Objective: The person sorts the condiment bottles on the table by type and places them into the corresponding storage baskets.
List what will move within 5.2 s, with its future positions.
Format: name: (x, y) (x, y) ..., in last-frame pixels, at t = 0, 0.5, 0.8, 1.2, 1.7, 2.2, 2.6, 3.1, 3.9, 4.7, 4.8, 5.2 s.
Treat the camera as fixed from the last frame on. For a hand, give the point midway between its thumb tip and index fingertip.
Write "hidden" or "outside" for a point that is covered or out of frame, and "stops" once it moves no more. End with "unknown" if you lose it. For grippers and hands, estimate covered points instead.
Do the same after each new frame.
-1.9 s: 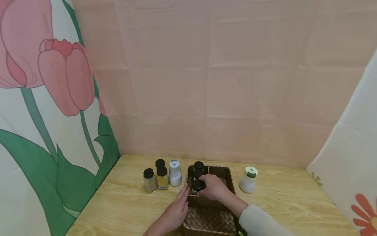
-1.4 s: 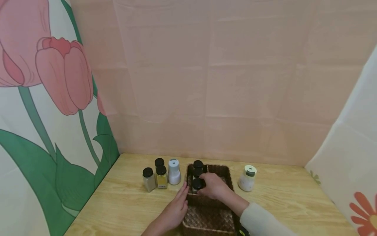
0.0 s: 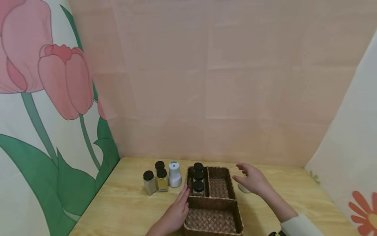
shaker with pale green top: (244, 187) (244, 187) (244, 187) (244, 187) (246, 179) (247, 180) (247, 180) (247, 180) (247, 178) (244, 171) (243, 171) (240, 171)
right hand: (244, 170) (258, 170) (264, 172) (261, 172) (259, 172) (258, 173) (258, 174) (258, 175) (258, 175) (256, 167) (255, 167) (250, 168)

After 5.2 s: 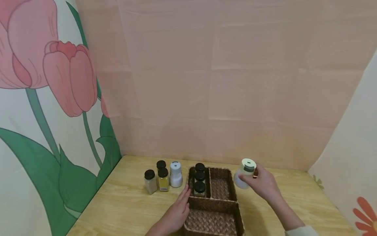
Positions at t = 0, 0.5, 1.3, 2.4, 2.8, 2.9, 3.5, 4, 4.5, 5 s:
shaker with pale green top: (244, 173) (240, 176) (233, 181) (219, 189) (211, 196) (209, 198) (203, 204) (201, 207) (201, 209) (199, 210)
right hand: (253, 170) (248, 172) (240, 177) (226, 188) (218, 192) (216, 194) (209, 201) (207, 205) (207, 206) (205, 210)

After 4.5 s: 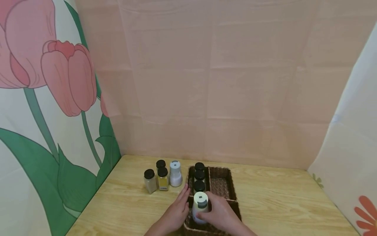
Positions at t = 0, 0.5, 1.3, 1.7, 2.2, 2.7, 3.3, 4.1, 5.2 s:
right hand: (206, 205) (204, 209) (204, 213) (204, 212) (204, 212) (208, 209) (221, 200) (237, 194) (240, 191)

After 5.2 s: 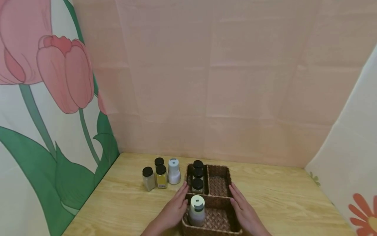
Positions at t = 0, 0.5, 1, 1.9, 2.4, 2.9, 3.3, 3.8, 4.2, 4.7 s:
black-lidded jar of beige spice: (148, 179) (148, 179) (148, 179) (148, 179) (149, 178) (149, 178) (148, 178) (149, 179) (148, 178) (147, 170)
left hand: (199, 192) (197, 192) (181, 182) (158, 170) (158, 170) (159, 173) (159, 175) (160, 175) (159, 174) (158, 167)

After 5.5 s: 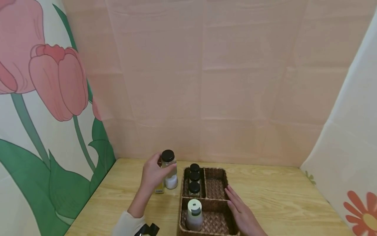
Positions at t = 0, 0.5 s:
black-lidded jar of beige spice: (169, 164) (181, 161)
left hand: (182, 161) (195, 157)

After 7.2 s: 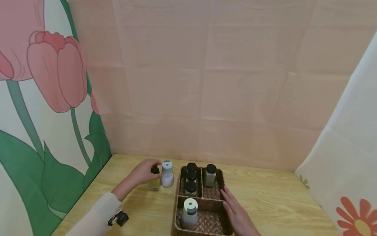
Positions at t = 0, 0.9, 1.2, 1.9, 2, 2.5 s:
left hand: (172, 171) (164, 174) (164, 176) (167, 178) (167, 178) (169, 174)

